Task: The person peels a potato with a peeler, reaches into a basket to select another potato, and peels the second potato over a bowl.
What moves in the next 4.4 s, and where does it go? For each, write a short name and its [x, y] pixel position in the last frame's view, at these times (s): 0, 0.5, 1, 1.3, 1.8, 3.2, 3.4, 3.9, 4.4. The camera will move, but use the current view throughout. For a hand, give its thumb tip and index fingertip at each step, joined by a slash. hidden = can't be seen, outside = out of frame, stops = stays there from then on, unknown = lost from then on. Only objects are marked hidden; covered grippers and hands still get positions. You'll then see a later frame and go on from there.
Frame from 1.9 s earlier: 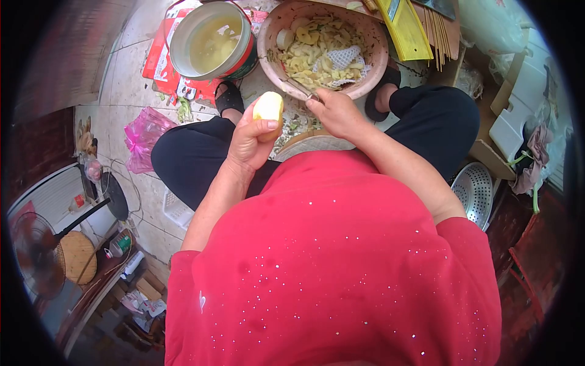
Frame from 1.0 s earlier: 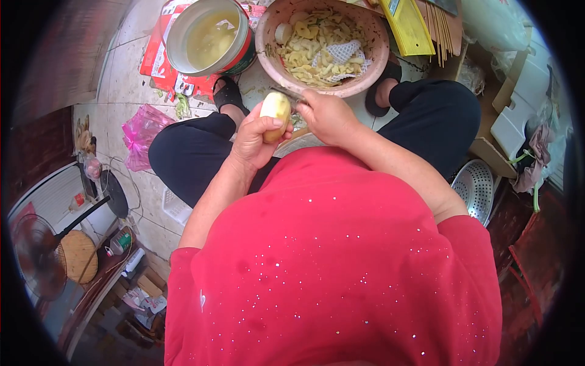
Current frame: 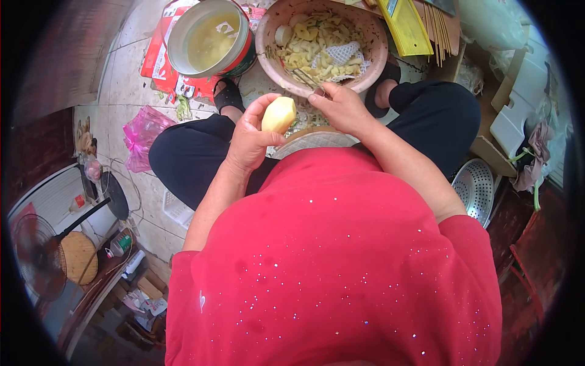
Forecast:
metal vegetable peeler: [309, 81] [287, 96] [292, 99] [294, 94] [292, 93] [307, 86] [282, 108] stops
left hand: [286, 143]/[278, 97] [265, 101]/[267, 88] [294, 130]/[283, 106] [281, 121]/[275, 99] [280, 120]/[278, 99] [278, 127]/[282, 100] [271, 119]/[277, 105] [276, 116]/[281, 106] [275, 117]/[278, 100]
right hand: [313, 98]/[320, 97] [292, 114]/[295, 121] [305, 110]/[313, 109] [305, 107]/[312, 109] [304, 106]/[311, 105] [314, 98]/[321, 97] [298, 116]/[305, 113] stops

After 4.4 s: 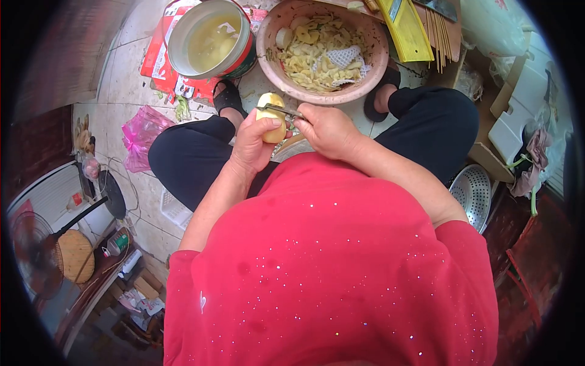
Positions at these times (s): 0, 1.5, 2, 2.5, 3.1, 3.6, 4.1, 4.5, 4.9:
metal vegetable peeler: [283, 111] [295, 99] [299, 95] [306, 92] [289, 109] [286, 116] [294, 102] [310, 91] [310, 94]
yellow potato: [271, 117] [273, 120] [270, 121] [271, 121] [274, 122] [275, 127] [275, 123] [278, 128] [278, 131]
left hand: [275, 121]/[279, 104] [284, 133]/[268, 110] [280, 131]/[264, 110] [285, 133]/[269, 108] [281, 138]/[276, 110] [281, 144]/[276, 115] [287, 132]/[281, 110] [288, 136]/[284, 111] [276, 131]/[285, 114]
right hand: [298, 124]/[304, 119] [304, 112]/[311, 112] [310, 108]/[316, 111] [314, 109]/[321, 108] [304, 121]/[312, 117] [302, 127]/[308, 123] [306, 118]/[314, 115] [317, 105]/[323, 106] [315, 106]/[321, 104]

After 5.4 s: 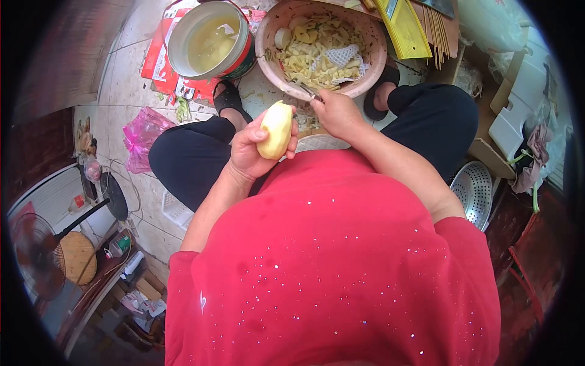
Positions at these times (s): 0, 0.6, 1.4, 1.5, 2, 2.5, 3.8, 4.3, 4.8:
metal vegetable peeler: [309, 91] [307, 79] [310, 85] [306, 87] [297, 102] [315, 101] [316, 91] hidden hidden
yellow potato: [275, 130] [288, 123] [208, 93] [212, 126] [212, 126] hidden [194, 150] [187, 60] hidden
left hand: [263, 131]/[293, 112] [302, 144]/[290, 108] [145, 120]/[142, 102] [131, 143]/[126, 127] [185, 169]/[184, 166] [228, 160]/[227, 156] [207, 151]/[205, 147] [190, 128]/[188, 126] [208, 172]/[210, 178]
right hand: [310, 104]/[316, 101] [304, 99]/[307, 105] [308, 103]/[312, 104] [305, 106]/[309, 106] [302, 118]/[307, 119] [318, 116]/[323, 118] [311, 102]/[315, 103] [305, 107]/[308, 109] unknown

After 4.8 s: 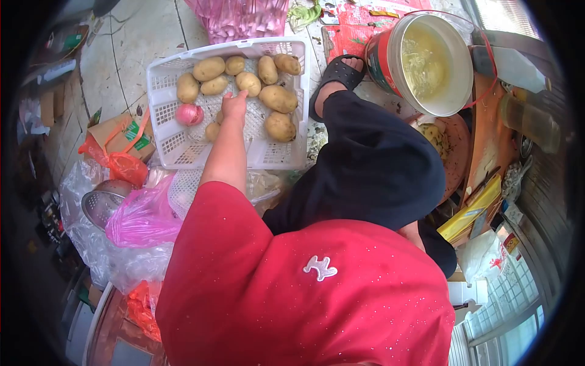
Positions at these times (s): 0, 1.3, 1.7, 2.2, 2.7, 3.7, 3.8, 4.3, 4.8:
metal vegetable peeler: hidden [462, 223] [452, 229] [422, 230] [423, 209] [411, 208] [400, 216] [408, 213] [413, 212]
large oval potato: [222, 117] [478, 276] [430, 252] [425, 242] [417, 234] [398, 213] [397, 210] [400, 214] [406, 221]
left hand: [245, 92]/[234, 94] [449, 269]/[486, 219] [423, 252]/[430, 223] [419, 239]/[423, 220] [403, 243]/[415, 212] [380, 221]/[396, 196] [378, 218]/[393, 192] [383, 222]/[396, 197] [391, 227]/[400, 205]

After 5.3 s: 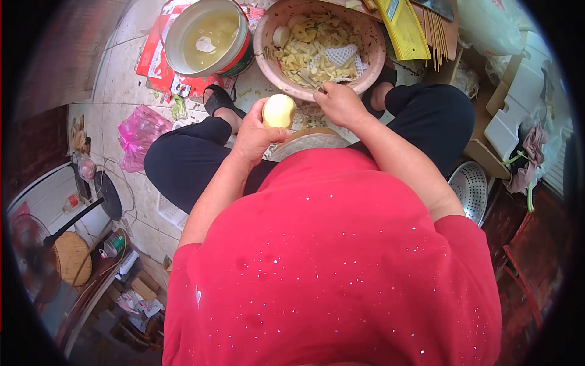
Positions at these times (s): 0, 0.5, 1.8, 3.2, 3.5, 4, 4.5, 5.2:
metal vegetable peeler: [311, 82] [312, 92] [317, 78] [299, 91] [300, 102] [290, 98] [299, 89] [306, 86]
left hand: [290, 133]/[281, 101] [283, 134]/[278, 100] [282, 130]/[283, 97] [289, 125]/[277, 94] [288, 132]/[280, 102] [284, 128]/[271, 98] [272, 111]/[285, 89] [278, 117]/[276, 91]
right hand: [317, 95]/[325, 95] [310, 104]/[317, 103] [315, 91]/[321, 93] [306, 103]/[313, 104] [305, 114]/[312, 113] [303, 113]/[306, 112] [309, 103]/[312, 103] [312, 101]/[316, 102]

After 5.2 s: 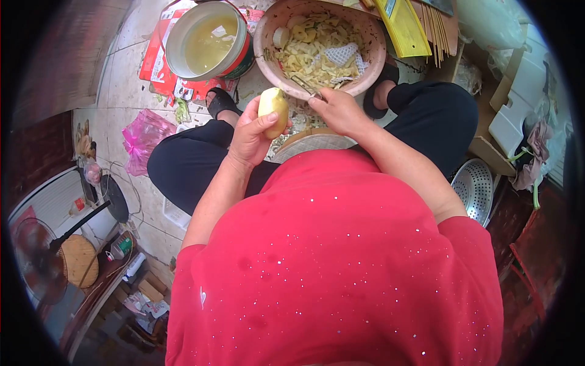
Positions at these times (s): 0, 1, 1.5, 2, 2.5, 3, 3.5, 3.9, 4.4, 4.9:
metal vegetable peeler: [305, 87] [283, 116] [282, 113] [282, 114] [291, 100] [315, 93] [294, 106] [284, 117] [284, 112] [284, 110]
large oval potato: [273, 112] [277, 116] [273, 113] [270, 112] [276, 113] [288, 124] [282, 120] stops
left hand: [276, 119]/[275, 93] [291, 126]/[280, 104] [284, 122]/[280, 100] [282, 117]/[278, 100] [287, 124]/[281, 100] [293, 142]/[294, 107] [295, 134]/[284, 108] [292, 132]/[282, 109] [289, 129]/[278, 104] [291, 134]/[277, 107]
right hand: [312, 101]/[316, 102] [299, 121]/[307, 118] [297, 121]/[304, 120] [296, 122]/[303, 120] [300, 114]/[307, 113] [314, 103]/[321, 105] [307, 114]/[315, 115] [299, 123]/[307, 121] [302, 119]/[308, 119] [301, 118]/[307, 118]

